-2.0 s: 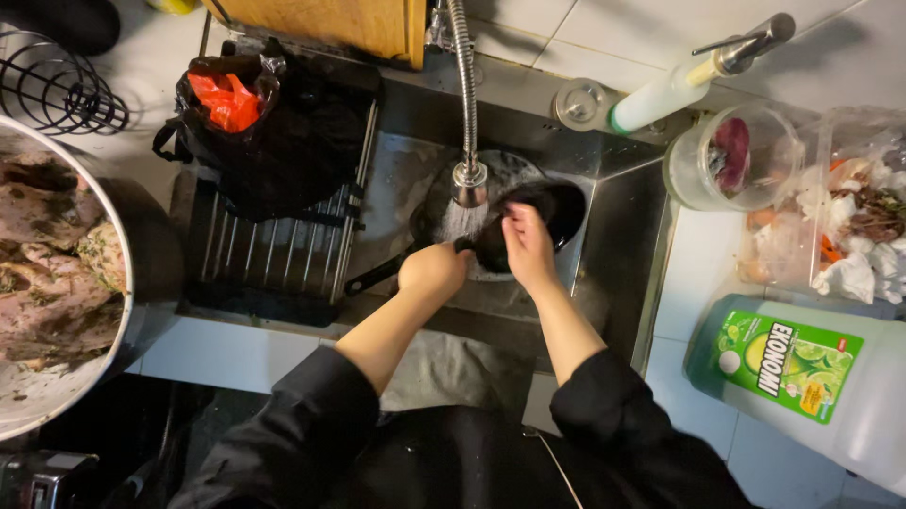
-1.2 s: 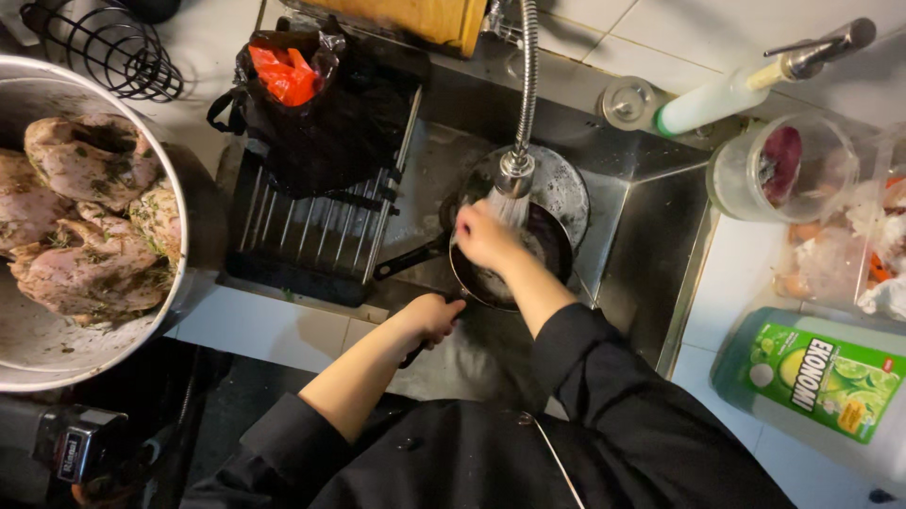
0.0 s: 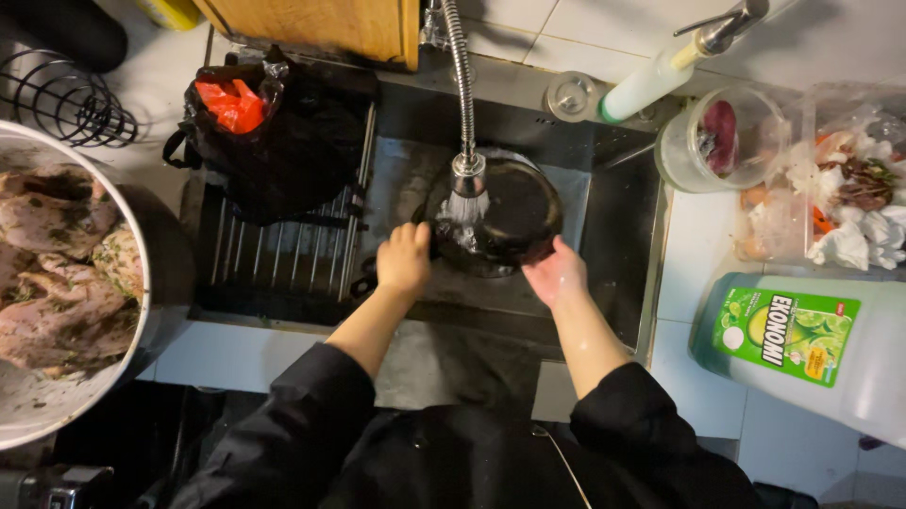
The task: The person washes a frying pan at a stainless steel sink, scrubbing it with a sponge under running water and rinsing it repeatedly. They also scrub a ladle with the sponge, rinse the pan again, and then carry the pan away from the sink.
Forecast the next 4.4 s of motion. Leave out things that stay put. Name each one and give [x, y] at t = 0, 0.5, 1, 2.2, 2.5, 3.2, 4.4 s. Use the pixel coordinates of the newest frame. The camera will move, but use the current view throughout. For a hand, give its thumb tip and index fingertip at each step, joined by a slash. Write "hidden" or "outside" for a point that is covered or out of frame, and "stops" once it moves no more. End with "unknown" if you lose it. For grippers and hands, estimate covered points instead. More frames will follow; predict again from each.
small black frying pan: [507, 209] [493, 227] [458, 241] [454, 215] [541, 207] [470, 227] [586, 270]
chrome tap handle: [433, 31] [433, 31] [433, 31] [433, 31] [433, 37] [431, 51] hidden
left hand: [423, 243]/[424, 226] [456, 279]/[440, 281] [433, 307]/[418, 312] [450, 297]/[438, 285] [504, 306]/[484, 279] [440, 99]/[434, 73] [407, 233]/[388, 213]
right hand: [557, 233]/[541, 226] [465, 264]/[455, 253] [424, 272]/[421, 262] [463, 269]/[452, 279] [485, 255]/[483, 267] [507, 307]/[514, 296] [535, 342]/[531, 353]

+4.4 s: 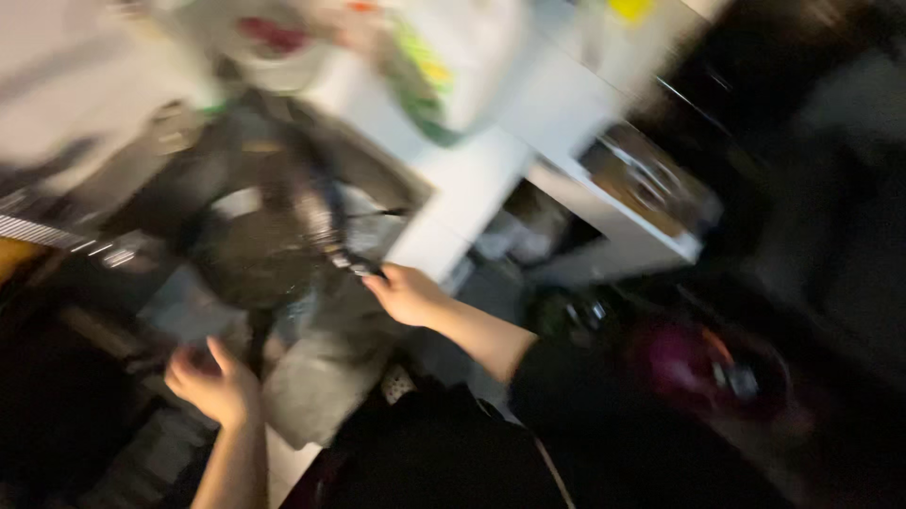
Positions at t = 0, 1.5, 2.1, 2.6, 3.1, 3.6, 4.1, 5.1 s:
small black frying pan: [314, 205] [864, 442] [798, 387] [786, 380] [773, 373] hidden hidden hidden
left hand: [215, 338]/[187, 345] [665, 377]/[652, 381] [739, 439]/[716, 435] [714, 427]/[686, 408] [682, 421]/[664, 418] [438, 428]/[441, 435] [303, 481]/[317, 476] [231, 382]/[241, 375]
right hand: [364, 277]/[380, 285] [805, 463]/[796, 482] [780, 420]/[766, 414] [800, 374]/[778, 370] [772, 456]/[751, 442] [702, 359]/[689, 353] [456, 292]/[449, 290] [250, 253]/[275, 246]

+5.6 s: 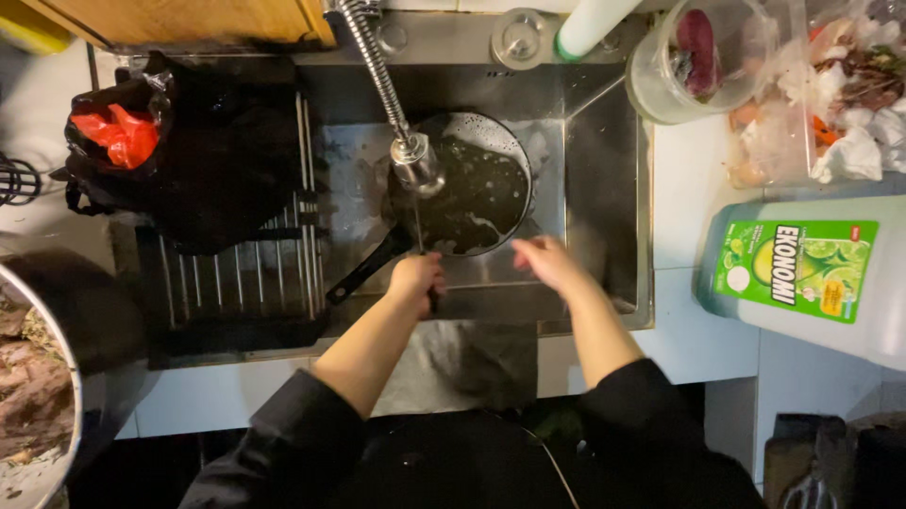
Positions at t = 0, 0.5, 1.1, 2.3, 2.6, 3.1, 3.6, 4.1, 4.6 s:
large steel ladle with black handle: [420, 240] [421, 239] [437, 231] [541, 100] [531, 141] [456, 276] [453, 260] [457, 269] [454, 280]
small steel ladle with black handle: [559, 257] [576, 237] [462, 233] [585, 108] [568, 149] [481, 285] [477, 285] [479, 290] [468, 299]
dark pink sponge: [697, 51] [697, 51] [697, 51] [697, 51] [697, 51] [693, 42] [657, 80] [491, 204] [492, 213]
left hand: [441, 244]/[445, 250] [424, 259]/[427, 280] [470, 259]/[464, 260] [554, 150]/[562, 144] [541, 189]/[549, 180] [470, 316]/[467, 308] [474, 319]/[467, 294] [487, 324]/[469, 307] [457, 324]/[445, 312]
right hand: [512, 244]/[510, 261] [585, 261]/[586, 256] [549, 244]/[555, 216] outside outside [671, 78]/[700, 26] [646, 104]/[671, 39] [476, 218]/[486, 199] [503, 191]/[491, 176]

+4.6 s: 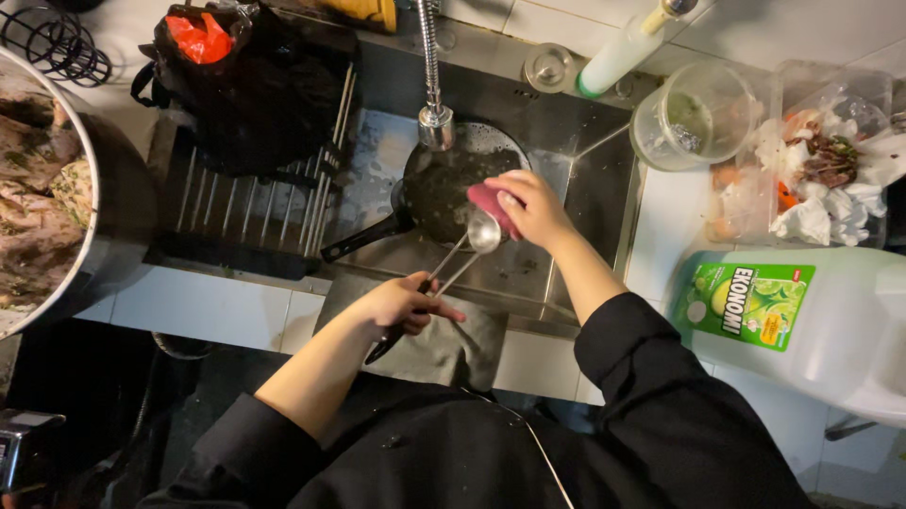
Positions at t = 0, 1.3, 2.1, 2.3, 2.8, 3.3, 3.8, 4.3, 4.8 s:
large steel ladle with black handle: [444, 263] [458, 260] [466, 279] [465, 260] [480, 246] [491, 239] [433, 207] [409, 235] [389, 237]
small steel ladle with black handle: [453, 279] [461, 264] [472, 277] [470, 265] [487, 247] [495, 243] [435, 210] [411, 239] [392, 241]
dark pink sponge: [493, 206] [479, 199] [507, 222] [510, 207] [558, 183] [514, 214] [741, 93] [698, 116] [698, 116]
left hand: [438, 303]/[429, 290] [462, 276]/[454, 270] [456, 288]/[445, 298] [456, 277]/[443, 277] [470, 259]/[464, 272] [503, 247]/[494, 255] [449, 216]/[446, 230] [417, 247]/[423, 250] [394, 248]/[403, 250]
right hand: [506, 194]/[499, 179] [467, 195]/[472, 198] [505, 219]/[497, 230] [506, 213]/[511, 201] [583, 178]/[571, 179] [508, 189]/[501, 191] [718, 78]/[710, 100] outside/[436, 7] [440, 2]/outside

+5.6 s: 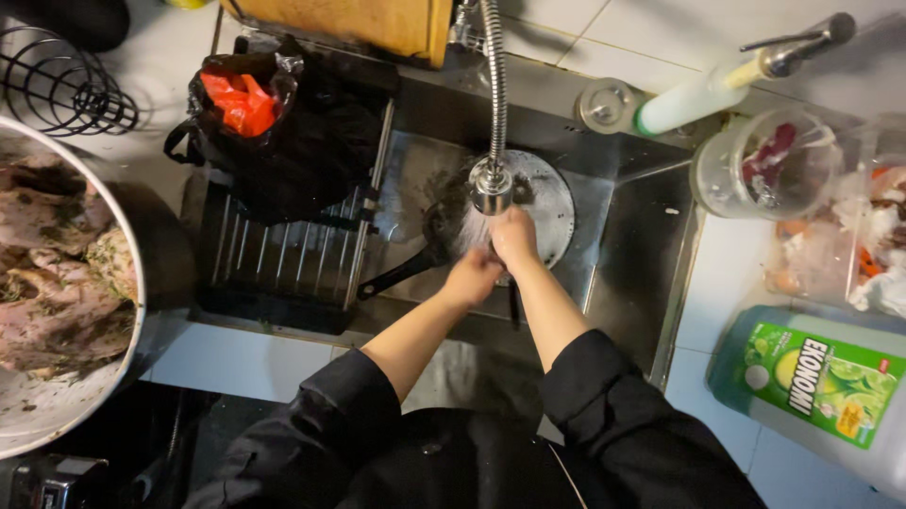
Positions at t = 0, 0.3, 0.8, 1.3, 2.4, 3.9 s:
large steel ladle with black handle: [501, 247] [513, 223] [505, 239] [493, 229] [547, 277] [546, 262]
small steel ladle with black handle: [508, 254] [523, 228] [513, 242] [514, 236] [557, 267] [556, 245]
left hand: [503, 254]/[497, 243] [484, 189]/[497, 189] [478, 206]/[489, 185] [449, 194]/[453, 187] [496, 215]/[508, 217] [469, 216]/[497, 212]
right hand: [492, 207]/[488, 218] [519, 225]/[520, 232] [505, 234]/[505, 255] [464, 213]/[489, 204] [579, 295]/[581, 275] [637, 251]/[633, 236]

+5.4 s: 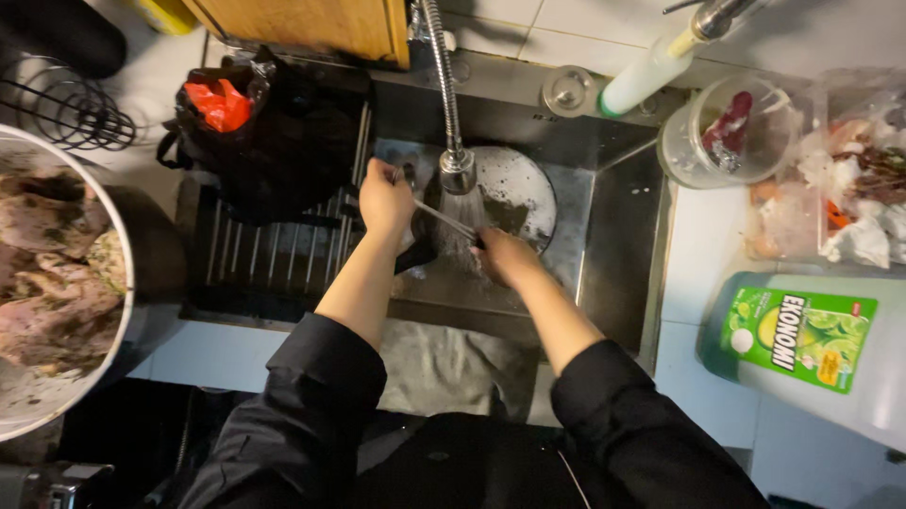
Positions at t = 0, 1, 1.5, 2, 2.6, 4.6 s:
large steel ladle with black handle: [446, 221] [515, 263] [434, 191] [508, 227] [522, 240] hidden
small steel ladle with black handle: [452, 222] [522, 264] [438, 193] [514, 229] [528, 234] hidden
left hand: [403, 169]/[397, 167] [465, 196]/[481, 197] [435, 168]/[418, 137] [483, 174]/[483, 169] [528, 239]/[524, 188] unknown
right hand: [478, 250]/[478, 232] [558, 286]/[552, 270] [430, 204]/[454, 214] [527, 235]/[524, 226] [502, 251]/[511, 222] [427, 276]/[428, 246]

